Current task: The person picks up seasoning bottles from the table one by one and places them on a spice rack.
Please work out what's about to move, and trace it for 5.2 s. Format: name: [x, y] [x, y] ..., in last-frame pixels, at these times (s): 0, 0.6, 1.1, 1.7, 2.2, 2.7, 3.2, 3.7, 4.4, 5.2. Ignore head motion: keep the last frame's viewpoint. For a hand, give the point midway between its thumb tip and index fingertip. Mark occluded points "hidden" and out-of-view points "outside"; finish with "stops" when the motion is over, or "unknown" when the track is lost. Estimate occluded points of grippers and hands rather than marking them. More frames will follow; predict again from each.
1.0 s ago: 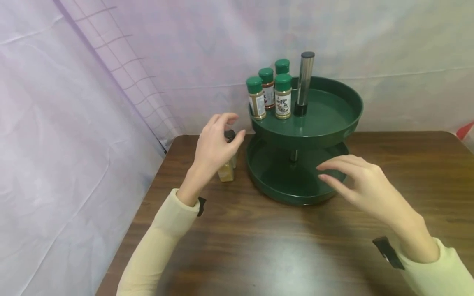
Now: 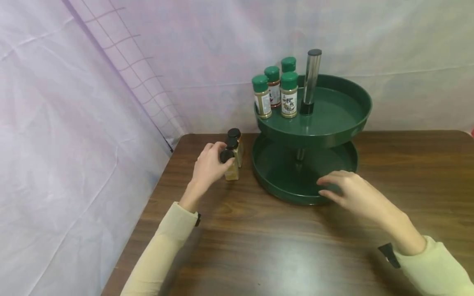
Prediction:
black-capped bottle of tan spice: [230, 166] [230, 166] [230, 166] [230, 166] [233, 161] [247, 151] [260, 148] [266, 147] stops
left hand: [228, 153] [228, 156] [228, 156] [226, 155] [230, 147] [243, 138] [256, 136] [262, 137] stops
right hand: [316, 189] [314, 196] [314, 196] [314, 196] stops

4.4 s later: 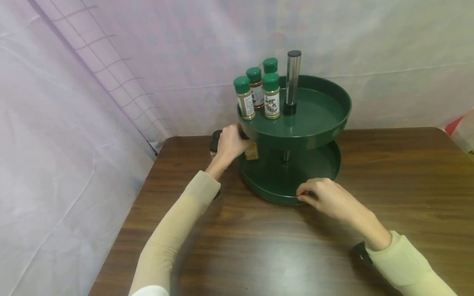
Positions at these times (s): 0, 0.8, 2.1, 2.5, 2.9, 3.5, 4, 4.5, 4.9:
black-capped bottle of green spice: [214, 148] [214, 148] [214, 148] [214, 148] [216, 158] [215, 158] [213, 159] [217, 158] [232, 157]
left hand: [247, 137] [248, 135] [224, 137] [219, 142] [218, 144] [217, 145] [214, 143] [219, 140] [229, 139]

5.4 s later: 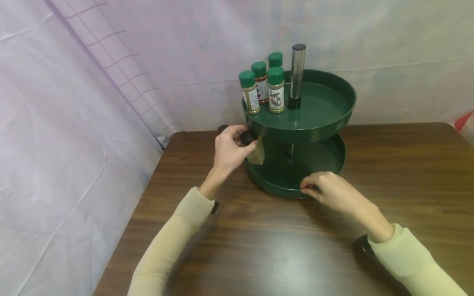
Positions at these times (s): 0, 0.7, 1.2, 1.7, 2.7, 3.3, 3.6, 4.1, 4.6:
black-capped bottle of green spice: [253, 148] [267, 152] [272, 152] stops
left hand: [250, 136] [265, 142] [270, 139] [272, 137] [267, 142] [247, 139] [237, 136] [226, 135] [225, 133]

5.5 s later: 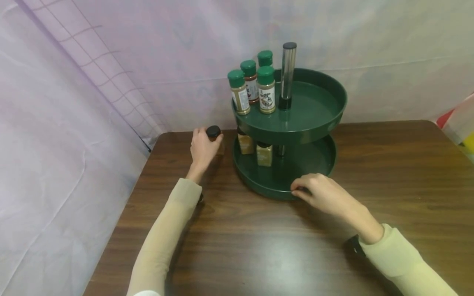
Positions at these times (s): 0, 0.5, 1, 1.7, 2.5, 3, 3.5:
black-capped bottle of red-orange spice: [216, 140] [213, 143] [212, 138] [235, 144] [246, 150] stops
left hand: [214, 133] [212, 134] [214, 129] [233, 132] [244, 140] [244, 144] [244, 146]

